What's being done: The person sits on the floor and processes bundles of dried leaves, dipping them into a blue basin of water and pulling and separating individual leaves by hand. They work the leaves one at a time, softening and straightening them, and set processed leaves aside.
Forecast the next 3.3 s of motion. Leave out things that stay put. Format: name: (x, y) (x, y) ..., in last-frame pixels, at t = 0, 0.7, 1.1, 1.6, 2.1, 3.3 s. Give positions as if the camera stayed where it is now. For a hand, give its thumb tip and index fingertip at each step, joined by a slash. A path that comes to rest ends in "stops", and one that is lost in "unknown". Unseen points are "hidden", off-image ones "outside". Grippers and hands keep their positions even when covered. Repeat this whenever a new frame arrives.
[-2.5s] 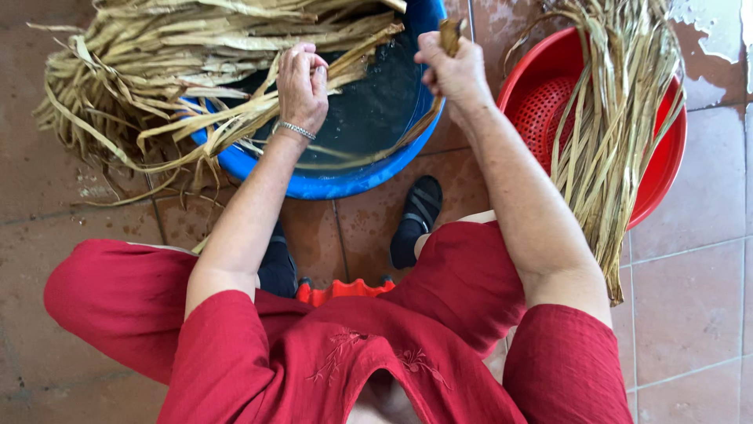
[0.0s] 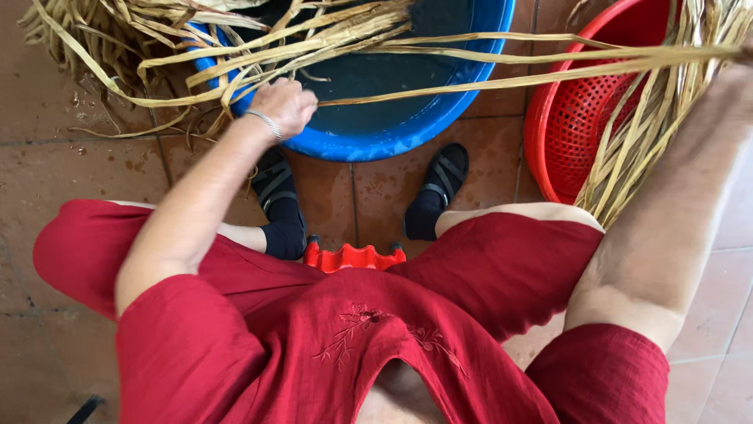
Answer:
small bunch of wet dried leaves: hidden (498, 78) (497, 52) (509, 46) (514, 48) (514, 54)
long dried leaf strip: hidden (319, 41) (369, 35) (359, 41) (349, 50) (346, 60)
left hand: (312, 107)/(314, 108) (363, 52)/(361, 44) (422, 43)/(419, 35) (461, 10)/(460, 19) (457, 7)/(458, 11) (461, 5)/(458, 7)

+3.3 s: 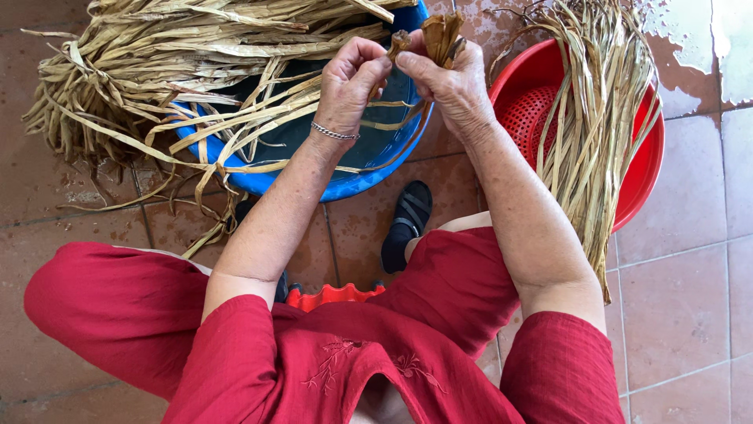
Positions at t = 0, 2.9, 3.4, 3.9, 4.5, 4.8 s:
small bunch of wet dried leaves: (432, 88) (496, 105) hidden hidden (443, 123) (429, 124)
long dried leaf strip: (300, 108) (446, 146) (450, 148) hidden hidden hidden
long dried leaf strip: hidden hidden hidden hidden (259, 114) (280, 103)
left hand: (386, 60)/(384, 62) (360, 163)/(353, 171) (304, 167)/(302, 177) (307, 151)/(308, 145) (305, 99)/(307, 98) (316, 90)/(322, 84)
right hand: (404, 57)/(405, 49) (664, 53)/(660, 66) unknown

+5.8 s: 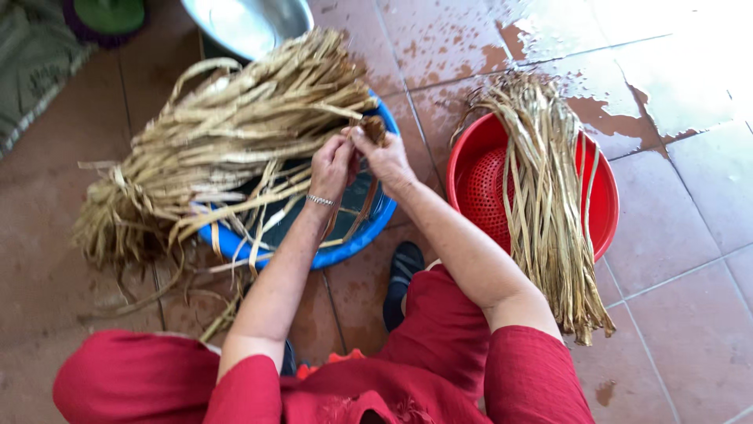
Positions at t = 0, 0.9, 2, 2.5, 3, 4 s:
small bunch of wet dried leaves: (373, 177) (361, 168) (424, 153) (485, 164) (465, 147) (394, 167)
long dried leaf strip: (334, 210) (340, 202) (396, 183) (429, 199) (441, 182) hidden
left hand: (350, 138)/(357, 152) (348, 128)/(359, 135) (392, 185)/(393, 194) (326, 234)/(325, 240) (303, 237)/(303, 234) (358, 174)/(359, 169)
right hand: (353, 131)/(345, 132) (347, 120)/(341, 126) (490, 93)/(479, 97) (595, 121)/(583, 120) (539, 97)/(542, 101) (383, 116)/(379, 117)

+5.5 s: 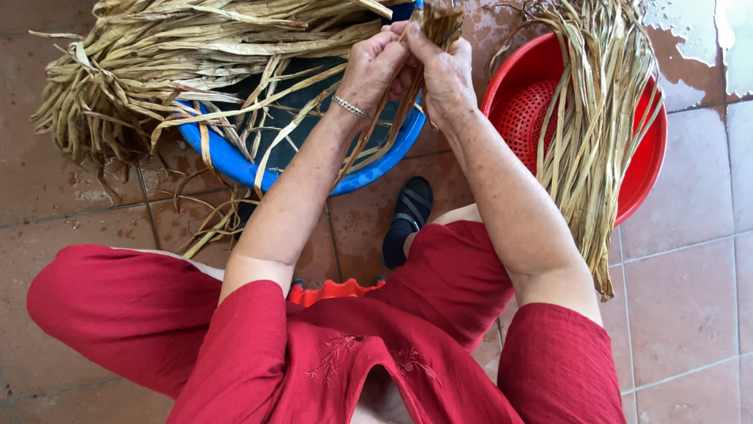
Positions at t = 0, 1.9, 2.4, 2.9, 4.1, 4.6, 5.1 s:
small bunch of wet dried leaves: (418, 85) hidden hidden (499, 70) (408, 82) (401, 100) (402, 97)
long dried leaf strip: (365, 135) (431, 137) (428, 144) (444, 115) hidden hidden hidden
long dried leaf strip: hidden hidden hidden hidden (371, 93) (364, 111) (348, 143)
left hand: (406, 40)/(412, 60) (334, 166)/(328, 186) (254, 162)/(250, 179) (320, 130)/(325, 130) (347, 123)/(359, 113) (380, 52)/(379, 33) (381, 37)/(389, 44)

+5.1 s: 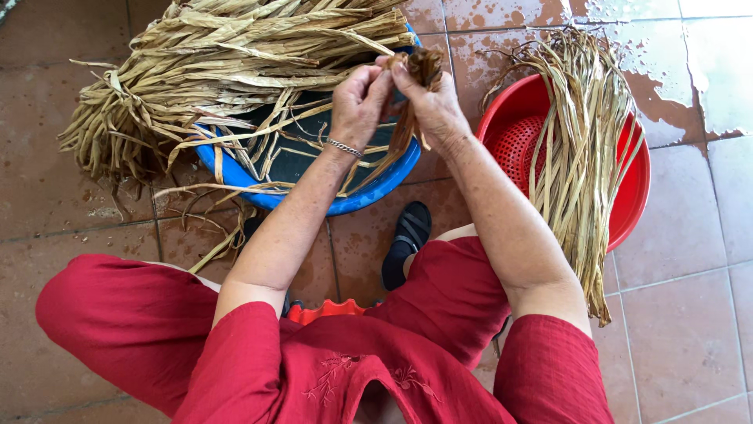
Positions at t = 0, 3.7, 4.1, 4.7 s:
small bunch of wet dried leaves: (406, 124) (382, 126) (397, 100) (387, 107)
thin dried leaf strip: hidden (283, 114) (372, 129) (326, 82)
left hand: (387, 72)/(395, 79) (273, 62)/(279, 68) (342, 155)/(347, 147) (320, 60)/(331, 63)
right hand: (402, 66)/(389, 63) (360, 47)/(350, 73) (372, 58)/(368, 34) (349, 92)/(348, 85)

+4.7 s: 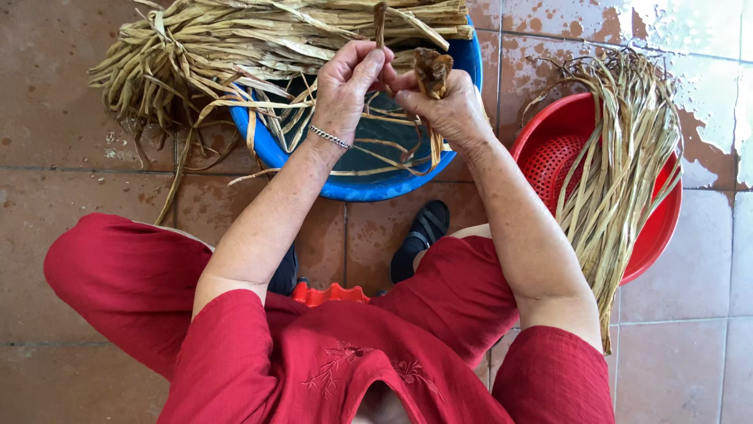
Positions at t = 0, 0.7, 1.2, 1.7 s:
small bunch of wet dried leaves: (434, 112) (445, 121) (486, 108) (535, 117)
thin dried leaf strip: (379, 77) (396, 141) (430, 131) (440, 153)
left hand: (378, 54)/(387, 58) (422, 76)/(427, 92) (416, 132)/(412, 149) (361, 151)/(357, 165)
right hand: (400, 91)/(399, 82) (433, 55)/(430, 63) (564, 34)/(555, 47) (637, 58)/(638, 66)

